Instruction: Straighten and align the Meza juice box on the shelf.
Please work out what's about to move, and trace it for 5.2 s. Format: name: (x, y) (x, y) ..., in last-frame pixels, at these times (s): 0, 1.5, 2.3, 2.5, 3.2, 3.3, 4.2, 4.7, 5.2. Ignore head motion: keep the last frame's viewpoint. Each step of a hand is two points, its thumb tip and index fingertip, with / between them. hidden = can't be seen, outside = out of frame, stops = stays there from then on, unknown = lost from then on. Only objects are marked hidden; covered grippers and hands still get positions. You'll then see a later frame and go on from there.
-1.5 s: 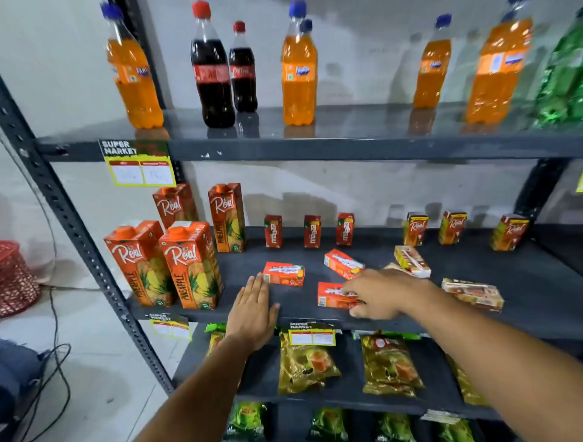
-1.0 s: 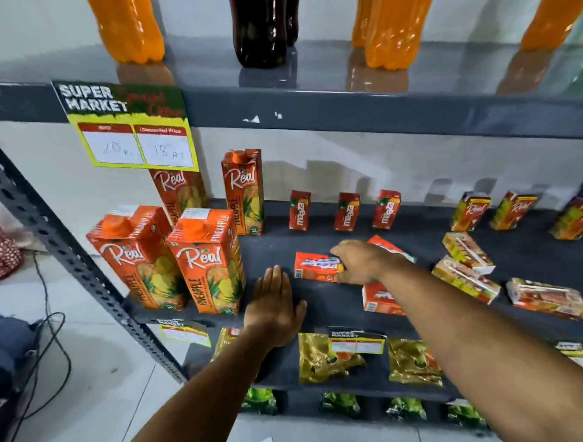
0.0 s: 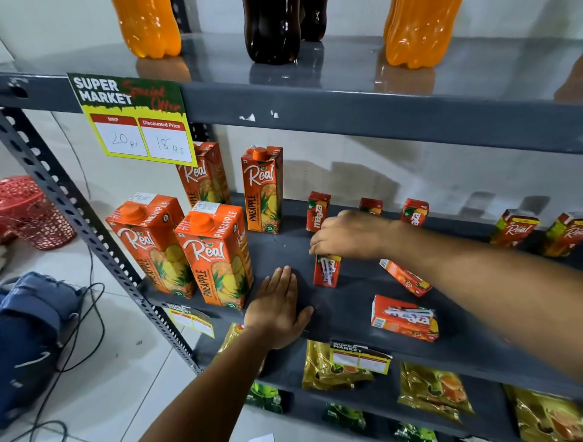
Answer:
small red Maaza juice box: (405, 277) (392, 257) (378, 277) (376, 272) stops
small red Maaza juice box: (404, 318) (404, 318) (404, 318) (404, 318) (403, 317) (407, 316) (416, 278) (416, 275) (419, 273)
right hand: (334, 246)/(306, 245) (414, 253)/(397, 237) (386, 260)/(363, 256) (375, 270)/(375, 244) (421, 344)/(418, 307) (428, 336)/(422, 303) (436, 271)/(400, 255) (427, 247)/(436, 269) (446, 225)/(459, 246)

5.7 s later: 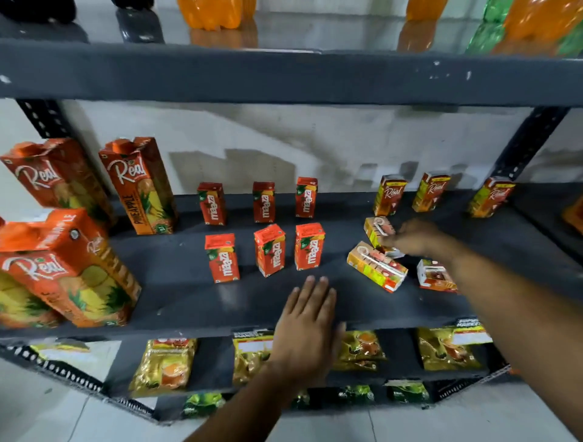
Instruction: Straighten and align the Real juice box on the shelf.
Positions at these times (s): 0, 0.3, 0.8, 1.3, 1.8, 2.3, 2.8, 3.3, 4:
small Real juice box: (383, 236) (398, 236) (423, 234) (410, 235) stops
small Real juice box: (437, 276) (437, 276) (437, 276) (437, 276) (437, 276) (457, 264) (448, 273) (462, 240) (470, 246)
left hand: (342, 321)/(330, 290) (366, 303)/(345, 277) (368, 304)/(348, 276) stops
right hand: (377, 239)/(402, 249) (386, 248)/(402, 241) (402, 221)/(391, 218) (399, 223)/(401, 213) (426, 211)/(425, 206) (479, 281)/(475, 259) (464, 297)/(453, 272) (443, 251)/(473, 244) (484, 231)/(460, 224)

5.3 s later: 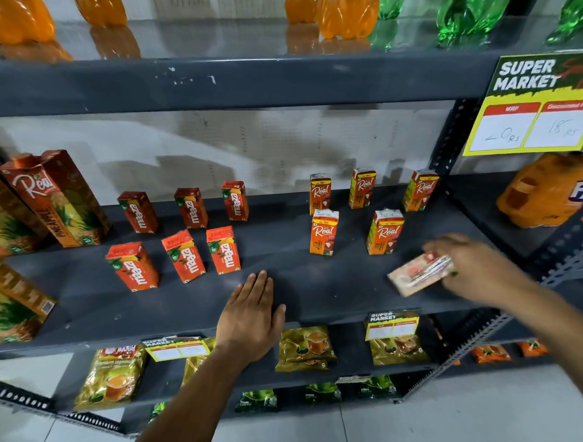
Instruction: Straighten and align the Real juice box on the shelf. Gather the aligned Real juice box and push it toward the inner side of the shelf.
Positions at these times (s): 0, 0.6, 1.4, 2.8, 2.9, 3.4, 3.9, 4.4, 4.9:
small Real juice box: (323, 232) (323, 232) (323, 232) (321, 232) (324, 230) (348, 237) (374, 264) (380, 273) (382, 274)
small Real juice box: (385, 231) (385, 231) (385, 231) (385, 231) (385, 231) (375, 237) (405, 264) (413, 272) (416, 274)
small Real juice box: (421, 272) (437, 239) (437, 238) (424, 234) (415, 232) (399, 239) (427, 263) (433, 270) (437, 272)
left hand: (282, 304)/(267, 278) (282, 304)/(267, 278) (281, 302)/(267, 274) (329, 258)/(315, 228) (334, 255)/(326, 228) (362, 264)/(352, 233) (390, 295)/(376, 268) (404, 300)/(377, 267) (405, 302)/(378, 264)
right hand: (451, 272)/(424, 246) (456, 225)/(425, 213) (437, 207)/(450, 208) (416, 253)/(417, 230) (409, 251)/(405, 231) (387, 267)/(380, 237) (413, 292)/(411, 267) (418, 299)/(419, 281) (424, 305)/(421, 276)

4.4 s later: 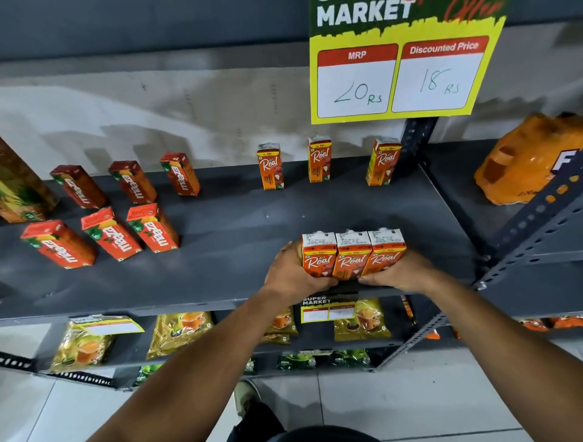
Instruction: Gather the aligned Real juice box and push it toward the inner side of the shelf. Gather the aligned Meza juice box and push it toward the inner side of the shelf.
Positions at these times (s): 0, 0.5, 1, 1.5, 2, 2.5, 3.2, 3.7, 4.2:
small red Maaza juice box: (59, 243) (59, 243) (59, 243) (59, 243) (59, 243) (82, 237) (91, 241) (80, 277) (71, 280)
small red Maaza juice box: (111, 233) (111, 233) (111, 233) (111, 233) (111, 233) (111, 233) (110, 238) (97, 276) (86, 278)
small red Maaza juice box: (153, 228) (153, 228) (153, 228) (153, 228) (153, 228) (155, 224) (133, 232) (123, 272) (110, 274)
left hand: (338, 284)/(316, 248) (339, 287)/(317, 245) (332, 298)/(311, 233) (118, 333)/(67, 311) (68, 259)/(32, 237) (106, 261)/(93, 225) (108, 267)/(99, 232) (99, 309)/(89, 271) (91, 315)/(81, 270)
right hand: (356, 283)/(360, 264) (360, 290)/(358, 260) (376, 293)/(389, 216) (345, 360)/(333, 345) (171, 260)/(187, 210) (161, 247)/(158, 227) (135, 267)/(130, 242) (112, 309)/(117, 259) (99, 310)/(107, 262)

